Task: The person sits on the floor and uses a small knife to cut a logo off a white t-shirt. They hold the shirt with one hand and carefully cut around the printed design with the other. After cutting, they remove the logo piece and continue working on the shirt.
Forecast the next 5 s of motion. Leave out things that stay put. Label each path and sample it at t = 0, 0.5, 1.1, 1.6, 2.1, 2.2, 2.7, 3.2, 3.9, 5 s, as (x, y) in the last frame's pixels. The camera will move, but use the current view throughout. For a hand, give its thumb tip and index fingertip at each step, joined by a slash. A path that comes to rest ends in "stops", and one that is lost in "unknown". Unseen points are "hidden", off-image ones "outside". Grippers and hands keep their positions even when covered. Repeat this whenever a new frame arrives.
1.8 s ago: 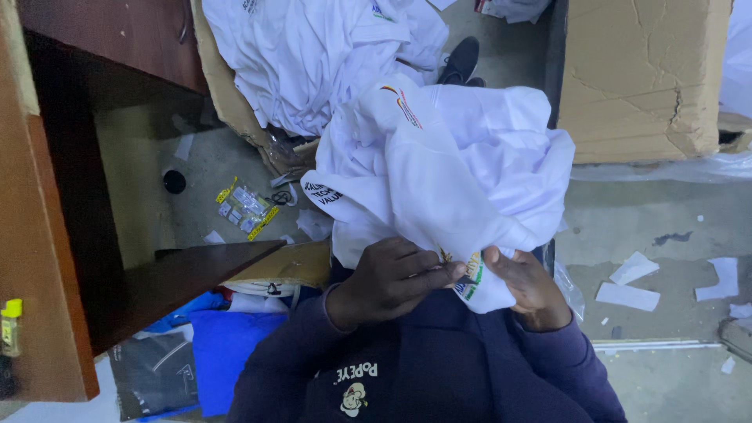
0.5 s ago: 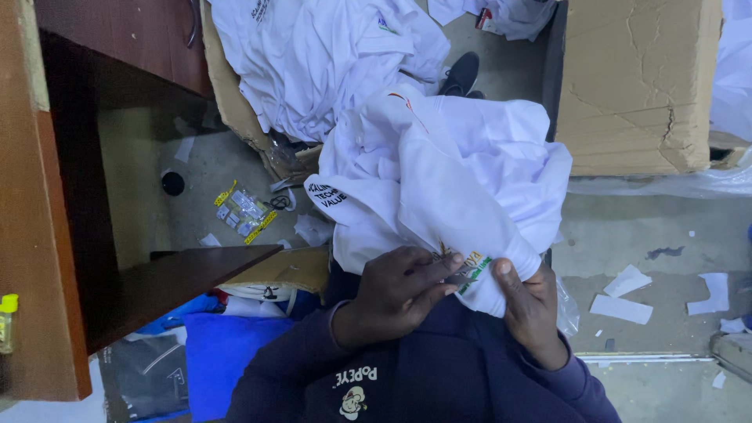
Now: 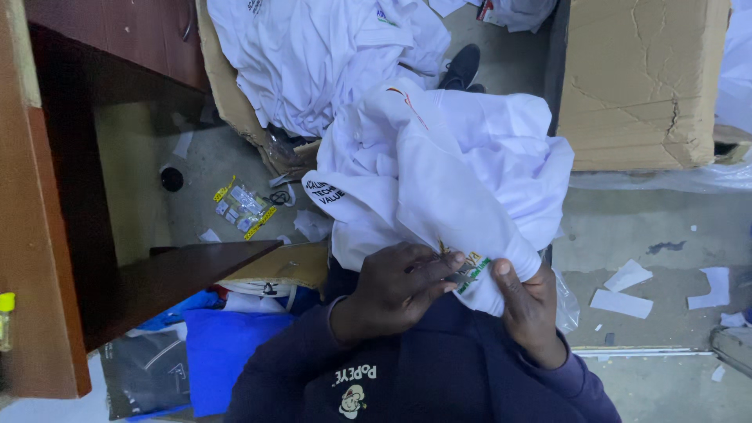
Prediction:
white t-shirt with logos and hang tag: (447, 194) (445, 193) (429, 193) (428, 206) (423, 191) (423, 188) (421, 181) (434, 181) (434, 189) (430, 183)
small metal thread snips: (452, 270) (449, 269) hidden hidden (386, 182) (388, 183) hidden hidden (414, 290) (401, 268)
left hand: (453, 283)/(458, 257) (449, 275)/(456, 258) (450, 342)/(463, 338) (367, 187)/(380, 154) (377, 189)/(386, 163) (383, 191)/(387, 164) (320, 185)/(336, 155) (421, 286)/(422, 242) (420, 298)/(422, 272) (409, 277)/(408, 252)
right hand: (500, 263)/(483, 239) (495, 264)/(475, 235) (459, 295)/(464, 253) (484, 336)/(480, 285) (578, 157)/(578, 198) (484, 134)/(497, 139) (421, 184)/(411, 179) (491, 238)/(487, 204) (453, 266)/(454, 240) (440, 262)/(442, 242)

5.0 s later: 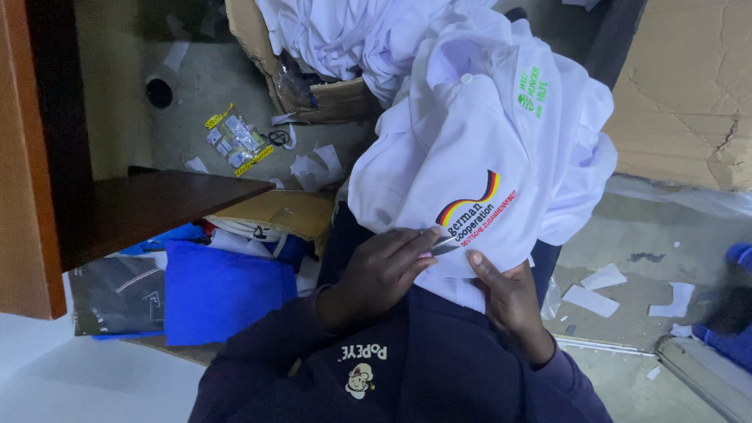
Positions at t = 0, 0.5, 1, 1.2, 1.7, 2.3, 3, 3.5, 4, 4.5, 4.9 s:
white t-shirt with logos and hang tag: (482, 159) (480, 157) (476, 151) (481, 155) (480, 151) (472, 155) (478, 153) (480, 152) (317, 112) (377, 112) (382, 89)
white t-shirt with logos: hidden hidden hidden hidden hidden hidden hidden hidden (495, 175) (511, 170) (482, 176)
small metal thread snips: (435, 246) (455, 271) (455, 255) (455, 255) (456, 256) (461, 264) (395, 263) (436, 194) hidden hidden hidden
left hand: (441, 257)/(446, 230) (448, 250)/(465, 241) (444, 249)/(460, 242) (446, 279)/(462, 287) (446, 245)/(465, 235) (456, 262)/(445, 256) (410, 268)/(441, 259) (477, 233)/(471, 172) (171, 144)/(167, 70) (392, 186)/(413, 138) (455, 115)/(461, 81)
right hand: (470, 245)/(473, 224) (463, 251)/(471, 224) (465, 254)/(474, 227) (466, 257)/(477, 229) (469, 256)/(482, 214) (467, 263)/(478, 230) (490, 264)/(498, 212) (474, 249)/(477, 207) (572, 201)/(566, 209) (491, 163)/(504, 165) (519, 108)/(511, 114)

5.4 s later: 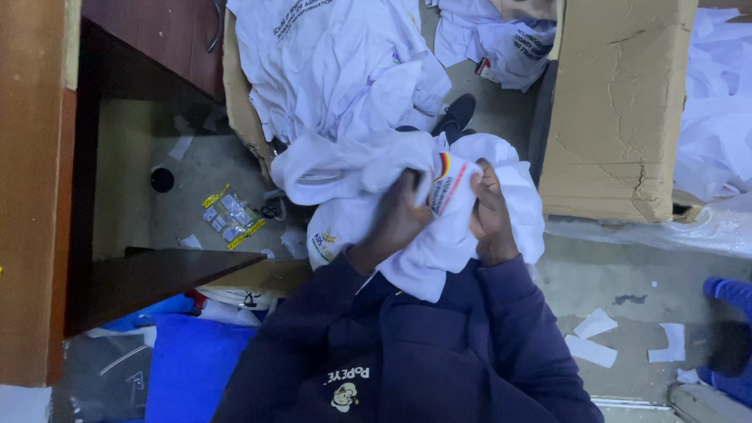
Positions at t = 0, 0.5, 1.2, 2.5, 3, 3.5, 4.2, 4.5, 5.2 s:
white t-shirt with logos and hang tag: (358, 159) (364, 160) (371, 156) (377, 167) (369, 158) (363, 162) (366, 119) (471, 196) (446, 194)
white t-shirt with logos: (447, 229) (441, 228) (451, 235) (449, 246) (438, 241) (429, 243) (375, 237) stops
small metal thread snips: hidden (397, 170) (402, 178) (419, 185) (418, 179) (403, 170) (433, 196) (492, 321) (377, 245)
left hand: (426, 204)/(423, 174) (416, 171)/(414, 174) (428, 170)/(432, 168) (443, 180)/(445, 168) (439, 176)/(440, 164) (423, 173)/(418, 178) (483, 216)/(485, 186) (508, 356)/(545, 327) (400, 253)/(392, 254)
right hand: (476, 172)/(474, 175) (478, 173)/(471, 176) (467, 196)/(469, 187) (468, 174)/(462, 169) (468, 176)/(461, 169) (467, 177)/(462, 169) (449, 203)/(424, 202) (472, 213)/(447, 206) (479, 254)/(469, 232)

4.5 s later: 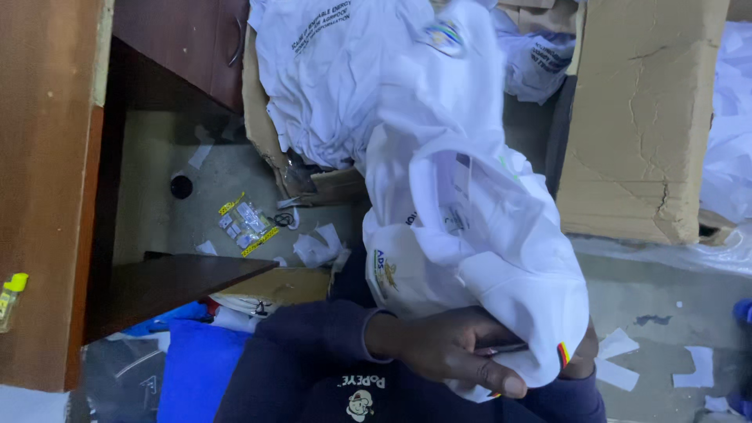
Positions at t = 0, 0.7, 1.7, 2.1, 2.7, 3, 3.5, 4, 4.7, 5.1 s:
white t-shirt with logos and hang tag: (482, 217) (456, 214) (451, 221) (472, 221) (453, 217) (445, 223) (448, 222) (452, 235) (461, 224) (458, 224)
small metal thread snips: (499, 349) (385, 262) (412, 313) hidden hidden hidden hidden hidden (444, 308) (446, 306)
left hand: (515, 388)/(555, 358) (408, 271)/(400, 272) (442, 324)/(441, 329) (429, 334)/(415, 339) (446, 267)/(445, 253) (398, 257)/(399, 251) (424, 274)/(430, 275) (432, 290)/(428, 291) (451, 324)/(453, 287) (450, 319)/(451, 289)
right hand: (483, 234)/(457, 225) (488, 276)/(479, 253) (479, 277)/(477, 281) (541, 267)/(543, 264) (480, 306)/(476, 269) (522, 316)/(519, 334) (466, 279)/(448, 263) (485, 301)/(484, 285) (495, 284)/(484, 285) (492, 279)/(484, 277)

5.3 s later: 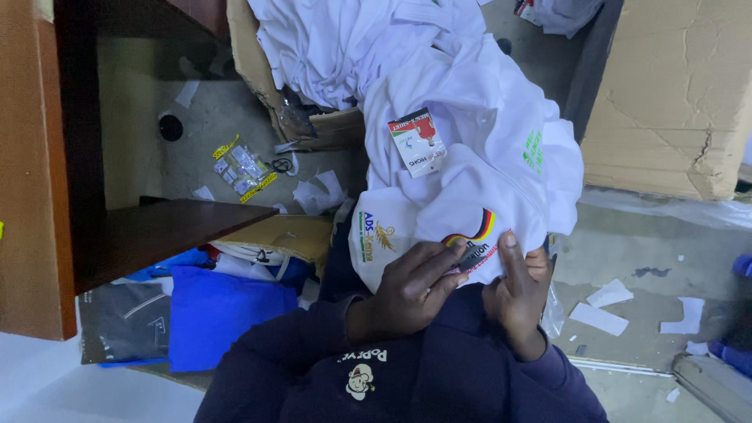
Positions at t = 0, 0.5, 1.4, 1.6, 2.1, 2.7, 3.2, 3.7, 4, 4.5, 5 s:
left hand: (466, 275)/(468, 243) (454, 268)/(462, 247) (456, 274)/(481, 258) (456, 271)/(475, 253) (457, 272)/(474, 254) (460, 273)/(478, 253) (457, 260)/(471, 258) (452, 260)/(478, 254) (458, 258)/(479, 247) (457, 270)/(466, 249) (447, 270)/(454, 251)

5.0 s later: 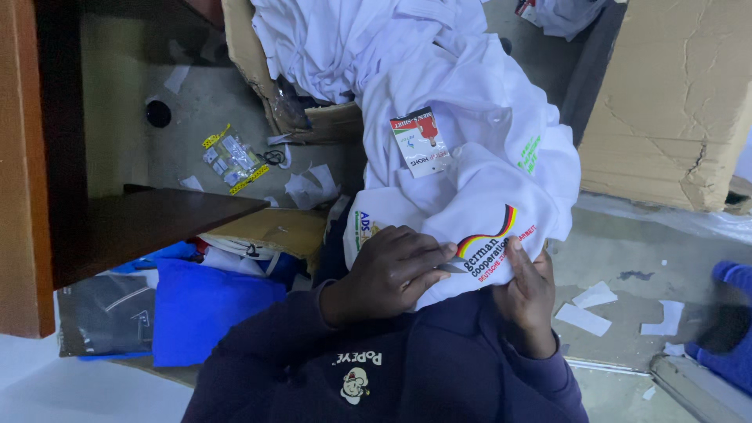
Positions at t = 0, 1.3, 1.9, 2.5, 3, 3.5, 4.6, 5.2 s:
right hand: (507, 242)/(499, 237) (517, 240)/(505, 229) (510, 232)/(496, 216) (511, 241)/(503, 228) (503, 247)/(500, 235) (501, 246)/(498, 233) (498, 246)/(502, 240) (501, 242)/(494, 235)

